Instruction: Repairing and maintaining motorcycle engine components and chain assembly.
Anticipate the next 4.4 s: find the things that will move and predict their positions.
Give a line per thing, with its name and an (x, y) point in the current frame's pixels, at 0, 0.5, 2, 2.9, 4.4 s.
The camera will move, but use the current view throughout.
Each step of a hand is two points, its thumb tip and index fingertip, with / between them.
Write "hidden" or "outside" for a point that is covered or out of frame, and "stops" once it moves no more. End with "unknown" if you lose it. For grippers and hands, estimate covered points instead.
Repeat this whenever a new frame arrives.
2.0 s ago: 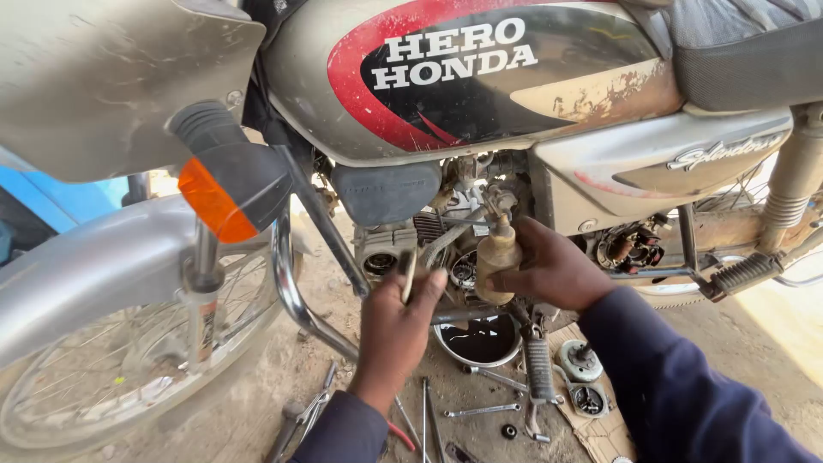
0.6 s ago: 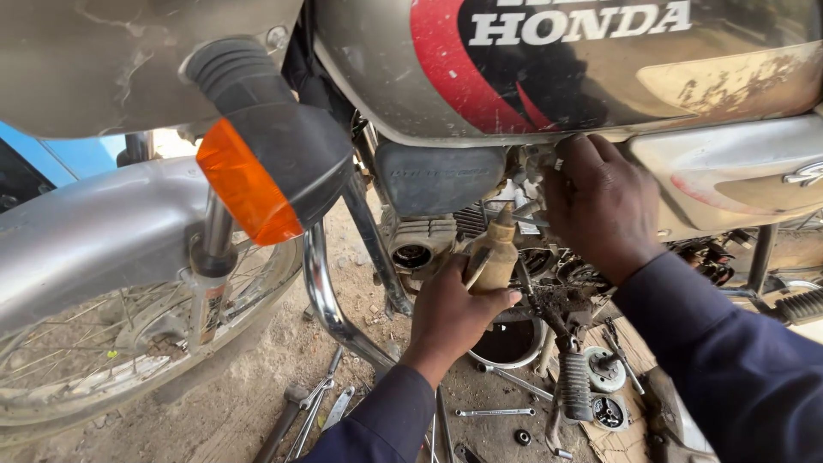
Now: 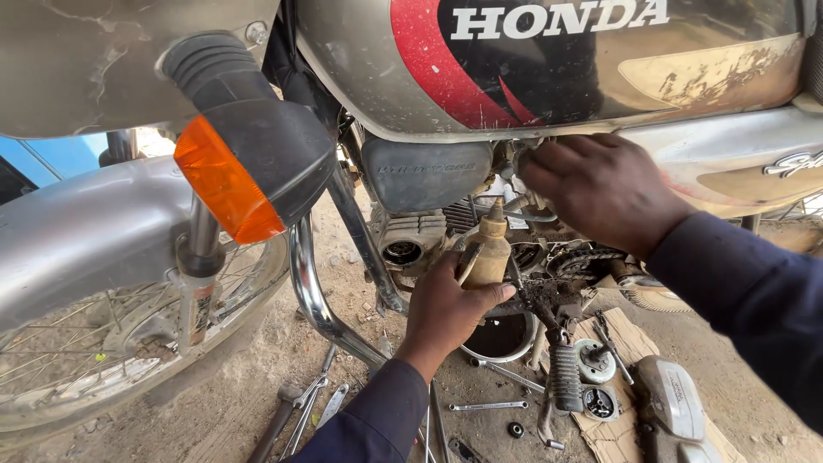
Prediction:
small tan plastic bottle: (487, 255) (486, 259) (474, 255) (472, 248) (532, 237)
pointed bottle nozzle cap: (495, 217) (491, 220) (476, 219) (472, 209) (544, 181)
dirty cream toothbrush: (468, 266) (462, 267) (460, 271) (459, 264) (495, 252)
green-handled screwdriver: hidden outside hidden (634, 260) (546, 267)
left hand: (510, 288)/(485, 271) (506, 289)/(482, 265) (496, 284)/(472, 263) (499, 277)/(473, 250) (543, 256)/(544, 238)
right hand: (542, 200)/(522, 166) (511, 278)/(508, 268) outside (653, 292)/(641, 258) (563, 351)/(564, 284)

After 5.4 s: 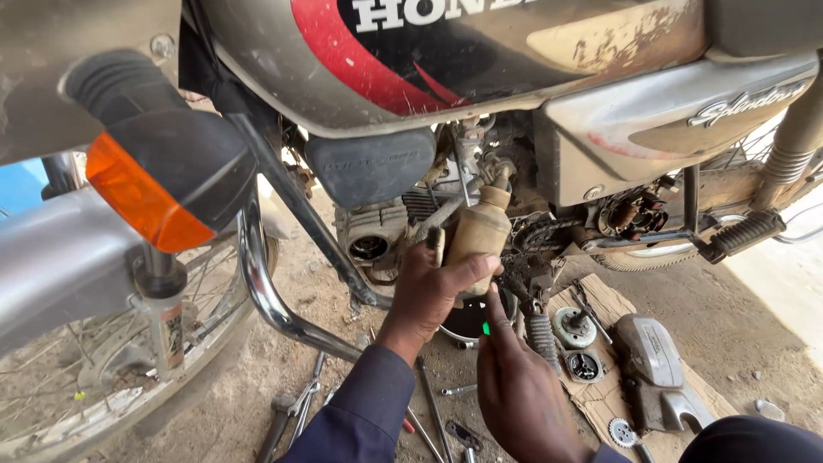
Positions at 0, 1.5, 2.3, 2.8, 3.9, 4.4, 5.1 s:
small tan plastic bottle: (478, 238) (471, 272) (476, 268) (504, 380) (479, 249) (482, 255) (475, 253)
pointed bottle nozzle cap: (498, 188) (491, 229) (494, 236) (525, 361) hidden hidden (501, 220)
dirty cream toothbrush: (437, 247) (440, 268) (455, 273) hidden hidden (449, 248) (448, 251)
green-handled screwdriver: (481, 298) (446, 353) (448, 337) (482, 399) (477, 381) stops
gray rubber fuel hose: hidden hidden (508, 119) (515, 127) (495, 104) stops
left hand: (489, 263)/(491, 251) (482, 299)/(471, 298) (481, 304)/(477, 289) (502, 409)/(488, 395) (484, 272)/(458, 239) (497, 277)/(483, 261) (497, 281)/(485, 251)
right hand: (483, 346)/(498, 282) (504, 341)/(509, 317) (512, 130)/(527, 118) (517, 165)/(523, 161) (479, 205)/(512, 237) (496, 222)/(494, 222) (509, 228)/(486, 212)

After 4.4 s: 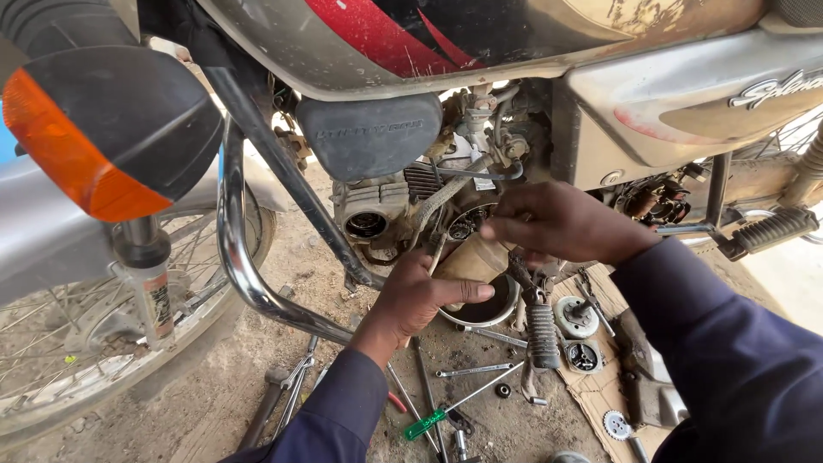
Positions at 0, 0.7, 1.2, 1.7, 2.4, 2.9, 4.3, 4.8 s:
small tan plastic bottle: (472, 264) (465, 261) (473, 261) (472, 261) (451, 222) (506, 201) (504, 180) (511, 179)
dirty cream toothbrush: (437, 253) (436, 256) (444, 255) (443, 257) (426, 245) (447, 208) (479, 153) (488, 153)
left hand: (485, 291)/(473, 268) (485, 294)/(477, 258) (489, 294)/(482, 261) (492, 293)/(485, 260) (467, 237)/(464, 232) (466, 207)/(469, 213) (490, 168)/(489, 120) (498, 175)/(506, 128)
right hand: (490, 229)/(489, 227) (502, 240)/(481, 217) (502, 227)/(495, 214) (491, 232)/(482, 212) (510, 217)/(495, 224) (497, 239)/(525, 236) (492, 221)/(522, 215) (495, 218)/(532, 215)

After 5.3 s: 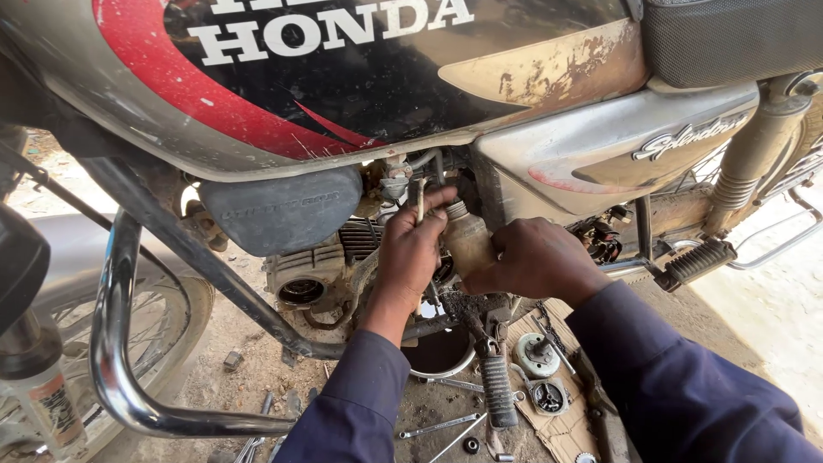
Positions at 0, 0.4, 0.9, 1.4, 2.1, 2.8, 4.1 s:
small tan plastic bottle: (469, 244) (467, 269) (488, 260) (483, 267) (465, 257) (471, 232) (462, 205)
dirty cream toothbrush: (420, 208) (406, 212) (456, 221) (435, 204) (418, 231) (423, 209) hidden
left hand: (443, 221)/(456, 193) (445, 203)/(445, 215) (457, 216)/(454, 198) (456, 201)/(462, 172) (448, 208)/(473, 194) (452, 195)/(471, 197) (419, 190)/(416, 186)
right hand: (466, 292)/(501, 270) (476, 313)/(502, 285) (477, 303)/(520, 286) (496, 308)/(508, 285) (470, 297)/(465, 291) (464, 268)/(495, 249) (447, 236)/(487, 234)

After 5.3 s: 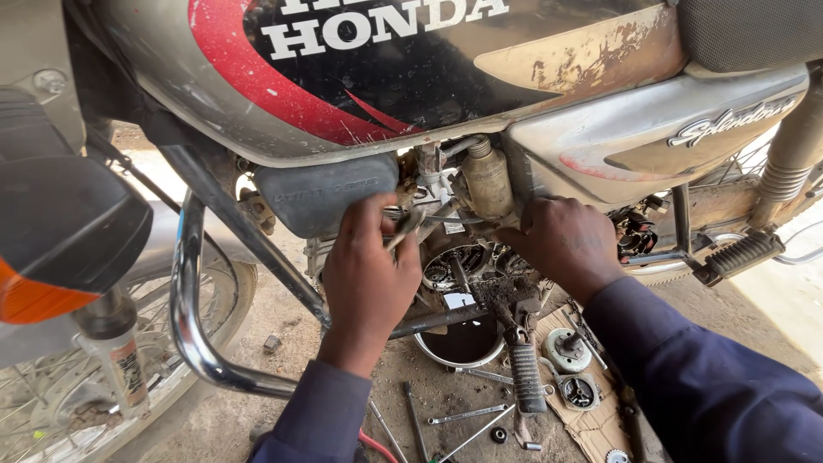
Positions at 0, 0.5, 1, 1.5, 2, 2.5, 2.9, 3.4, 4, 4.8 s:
dirty cream toothbrush: (401, 231) (431, 392) (428, 365) (426, 394) (421, 395) (415, 370) (506, 316) (471, 306) (467, 315) (460, 312)
left hand: (406, 229)/(391, 200) (443, 427)/(420, 411) (421, 405)/(420, 391) (434, 349)/(455, 359) (412, 338)/(427, 353) (392, 320)/(405, 330) (490, 401)/(472, 421) (462, 425)/(450, 423) (464, 429)/(449, 434) (469, 434)/(449, 436)
right hand: (495, 238)/(533, 238) (523, 278)/(517, 269) (524, 305)/(531, 296) (498, 340)/(477, 313) (433, 371)/(425, 341) (420, 411)/(434, 417) (525, 325)/(526, 318) (485, 321)/(494, 329) (482, 320)/(483, 321) (478, 327)/(464, 310)

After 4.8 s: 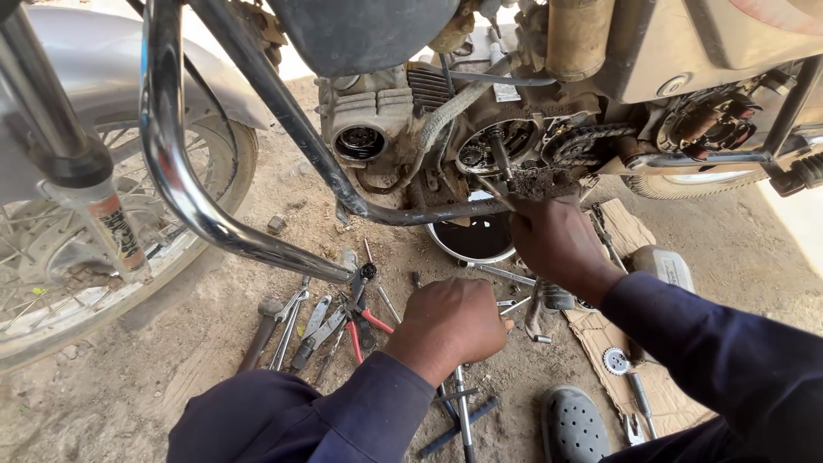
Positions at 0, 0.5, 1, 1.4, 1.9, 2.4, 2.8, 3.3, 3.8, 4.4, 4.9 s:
dirty cream toothbrush: (498, 195) (478, 208) (480, 201) (483, 176) (480, 172) (487, 161) (479, 189) (505, 156) (512, 161) (552, 133) (545, 151)
left hand: (496, 324)/(472, 325) (489, 340)/(471, 341) (511, 346)/(475, 330) (516, 349)/(470, 342) (474, 345)/(469, 332) (474, 346)/(469, 336) (479, 346)/(468, 332) (476, 347)/(467, 340) (475, 345)/(466, 341) (474, 344)/(467, 341) (479, 339)/(474, 342)
right hand: (518, 214)/(503, 195) (487, 240)/(481, 223) (496, 235)/(489, 204) (498, 223)/(495, 186) (496, 226)/(493, 181) (506, 219)/(501, 175) (490, 226)/(485, 191) (503, 180)/(497, 174) (524, 182)/(539, 197) (593, 164)/(588, 142) (580, 190)/(572, 159)

